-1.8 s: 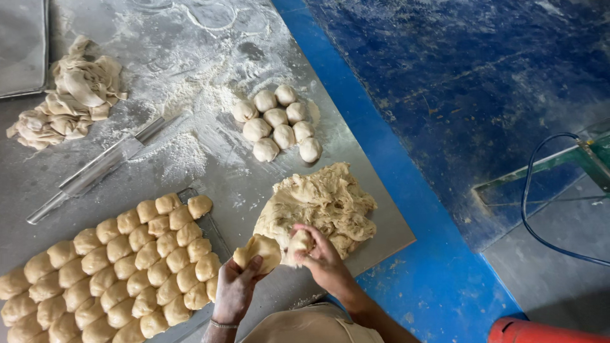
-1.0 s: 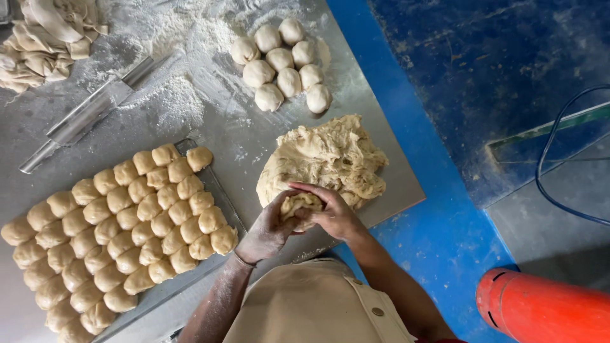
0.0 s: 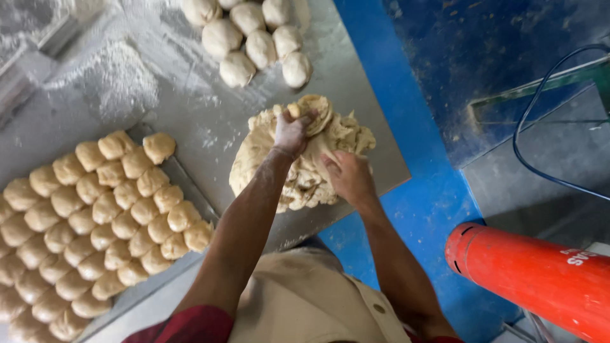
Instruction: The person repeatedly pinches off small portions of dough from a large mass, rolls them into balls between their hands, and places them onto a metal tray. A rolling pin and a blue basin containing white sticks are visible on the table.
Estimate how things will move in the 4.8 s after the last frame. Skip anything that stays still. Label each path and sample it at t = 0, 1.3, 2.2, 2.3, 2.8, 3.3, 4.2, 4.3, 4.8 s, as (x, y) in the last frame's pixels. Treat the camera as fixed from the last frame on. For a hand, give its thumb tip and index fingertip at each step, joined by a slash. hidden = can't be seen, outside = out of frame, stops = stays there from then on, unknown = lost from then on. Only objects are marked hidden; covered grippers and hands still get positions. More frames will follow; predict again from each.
large dough mass: (300, 157) (275, 241) (275, 241) (275, 241) (275, 241) (275, 241) (317, 175) (315, 174) (304, 184)
dough ball: (307, 114) (275, 203) (222, 204) (224, 214) (280, 222) (271, 222) (293, 152) (294, 156) (298, 202)
torn dough piece: hidden (396, 195) (419, 165) (344, 175) hidden hidden hidden hidden hidden
left hand: (312, 114)/(310, 104) (260, 210)/(272, 172) (234, 203)/(233, 185) (222, 215)/(223, 192) (283, 245)/(274, 209) (271, 248)/(269, 206) (299, 147)/(290, 128) (294, 158)/(292, 139) (288, 201)/(291, 179)
right hand: (324, 159)/(334, 168) (417, 200)/(404, 181) (386, 163)/(396, 154) (333, 183)/(338, 160) (288, 208)/(277, 187) (284, 232)/(276, 204) (357, 202)/(354, 203) (362, 209)/(358, 203) (327, 200)/(338, 178)

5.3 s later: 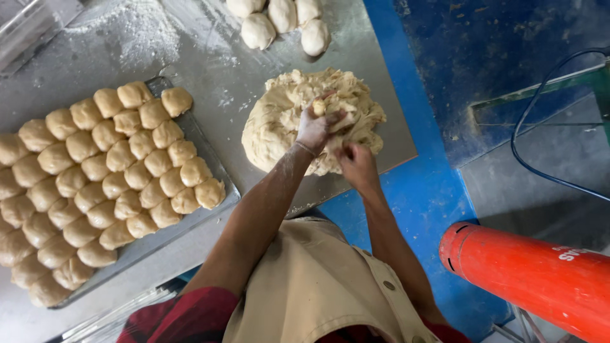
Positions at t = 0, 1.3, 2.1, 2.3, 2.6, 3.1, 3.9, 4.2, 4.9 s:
dough ball: (326, 110) (289, 147) (273, 155) (259, 157) (276, 156) (281, 158) (244, 129) (214, 98) (268, 104)
left hand: (341, 115)/(337, 91) (296, 155)/(286, 116) (283, 155)/(267, 119) (262, 143)/(261, 121) (305, 185)/(268, 114) (299, 179)/(269, 124) (192, 74)/(237, 63) (207, 59)/(223, 46) (248, 64)/(264, 45)
right hand: (338, 151)/(342, 155) (300, 149)/(291, 117) (301, 174)/(291, 122) (306, 167)/(307, 125) (310, 149)/(311, 140) (311, 154)/(304, 148) (272, 150)/(277, 101) (269, 126)/(262, 68) (284, 127)/(288, 84)

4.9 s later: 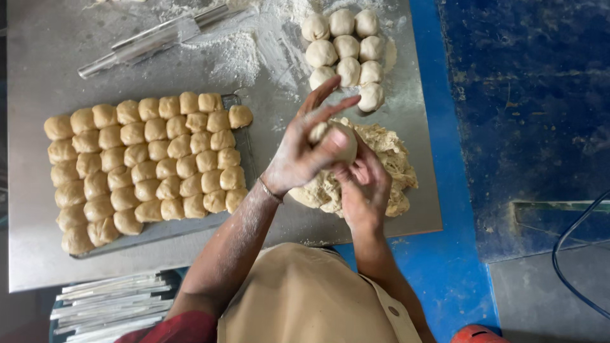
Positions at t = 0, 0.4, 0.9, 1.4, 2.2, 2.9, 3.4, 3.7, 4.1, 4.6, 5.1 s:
large dough mass: (362, 170) (362, 170) (362, 170) (318, 180) (354, 181) (354, 181) (354, 181) (354, 181) (354, 181) (356, 179) (345, 185)
dough ball: (335, 143) (342, 159) (342, 116) (343, 109) stops
dough ball: (240, 116) (240, 116) (240, 116) (240, 116) (259, 139) (274, 158) (283, 160) (300, 158) (315, 177) (332, 140) (367, 161)
torn dough piece: hidden hidden hidden (389, 185) (431, 214) (321, 173) (328, 172) hidden hidden hidden hidden
left hand: (331, 110)/(346, 100) (328, 138)/(350, 124) (332, 158)/(318, 129) (383, 192)/(379, 164) (257, 127)/(243, 115) (282, 156)/(283, 142) (288, 170)/(289, 156) (303, 180)/(308, 160) (320, 200)/(323, 158) (333, 151)/(334, 140) (369, 166)/(368, 156)
right hand: (339, 165)/(352, 133) (320, 183)/(347, 154) (345, 136)/(357, 115) (384, 175)/(391, 176) (446, 222)/(444, 203) (310, 163)/(311, 165) (335, 165)/(333, 151) (303, 187)/(309, 157) (320, 193)/(322, 173) (364, 187)/(376, 169) (436, 245)/(427, 253)

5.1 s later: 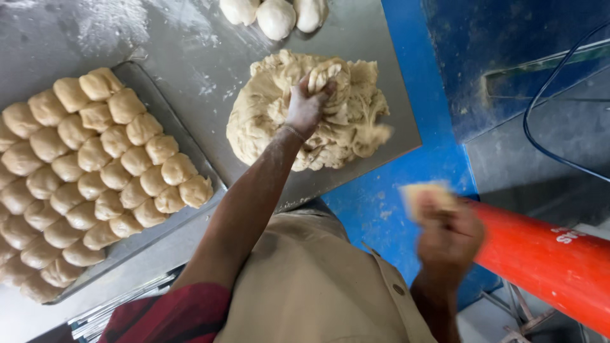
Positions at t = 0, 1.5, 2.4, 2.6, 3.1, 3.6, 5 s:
large dough mass: (307, 112) (316, 134) (316, 134) (316, 134) (316, 134) (316, 134) (305, 128)
dough ball: (326, 78) (258, 160) (217, 160) (260, 153) (247, 155) (254, 151) (236, 28)
left hand: (330, 79)/(325, 63) (289, 195)/(231, 108) (258, 179)/(228, 108) (291, 200)/(237, 127) (210, 134)/(220, 72) (225, 118)/(264, 101) (326, 113)/(298, 70)
right hand: (428, 187)/(418, 191) (305, 159)/(285, 125) (280, 180)/(259, 133) (304, 155)/(311, 124) (272, 182)/(288, 131) (251, 196)/(244, 173) (310, 87)/(322, 89)

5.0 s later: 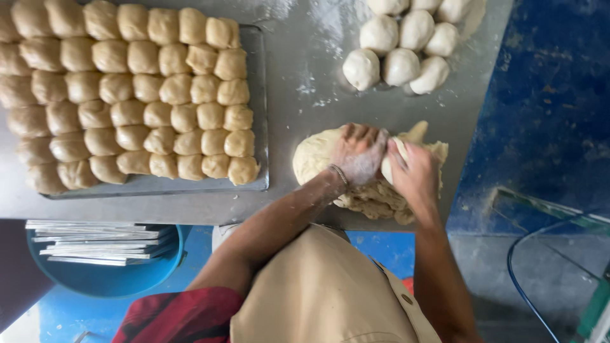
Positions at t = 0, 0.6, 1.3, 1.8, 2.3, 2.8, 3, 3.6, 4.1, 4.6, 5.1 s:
large dough mass: (367, 173) (367, 160) (383, 162) (378, 163) (378, 163) (378, 163) (378, 163) (378, 163) (378, 163) (373, 170) (382, 182)
dough ball: (243, 170) (243, 170) (243, 170) (246, 143) (259, 182) (275, 201) (274, 208) (317, 199) (319, 206) (331, 160) (351, 180)
torn dough piece: (394, 160) (451, 151) (450, 261) (396, 223) (349, 217) (311, 204) (312, 216) hidden hidden hidden hidden
left hand: (384, 169)/(382, 125) (384, 145)/(379, 114) (416, 152)/(422, 110) (250, 177)/(256, 171) (258, 184)/(266, 167) (282, 202)/(282, 186) (271, 197)/(283, 187) (313, 207)/(322, 183) (319, 213)/(344, 177) (327, 159)/(333, 139) (347, 187)/(356, 154)
right hand: (389, 144)/(394, 150) (410, 158)/(453, 137) (466, 236)/(454, 231) (417, 219)/(401, 200) (370, 219)/(351, 192) (292, 204)/(303, 189) (294, 203)/(303, 196) (323, 228)/(342, 203) (325, 207)/(326, 184) (354, 169)/(352, 168) (347, 208)/(358, 186)

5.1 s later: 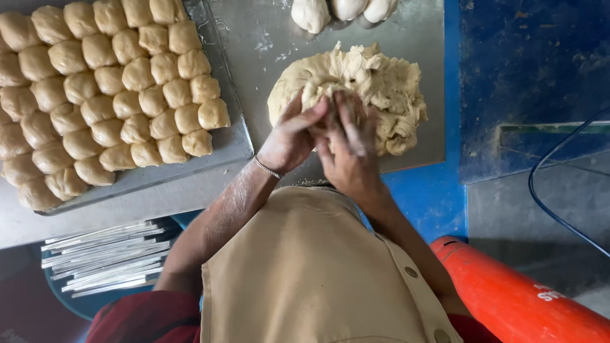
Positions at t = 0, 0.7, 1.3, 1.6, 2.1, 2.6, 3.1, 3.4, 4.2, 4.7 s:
large dough mass: (348, 98) (348, 98) (348, 98) (348, 98) (348, 98) (348, 98) (348, 98) (349, 112) (341, 105) (352, 104)
dough ball: (319, 103) (309, 126) (294, 140) (293, 140) (307, 105) (301, 96) outside outside stops
torn dough piece: hidden hidden hidden hidden hidden hidden hidden hidden (394, 121) (420, 153)
left hand: (320, 116)/(324, 85) (299, 119)/(312, 89) (291, 110)/(301, 103) (310, 152)/(312, 120) (300, 85)/(302, 53) (290, 70)/(302, 49) (245, 17)/outside (289, 20)/outside (373, 123)/(381, 85) (237, 20)/outside
right hand: (321, 134)/(327, 107) (315, 143)/(315, 110) (313, 165)/(313, 126) (322, 159)/(320, 132) (307, 138)/(324, 99) (301, 149)/(328, 106) (273, 2)/outside (345, 60)/(366, 46) (392, 122)/(398, 128) (443, 155)/(430, 129)

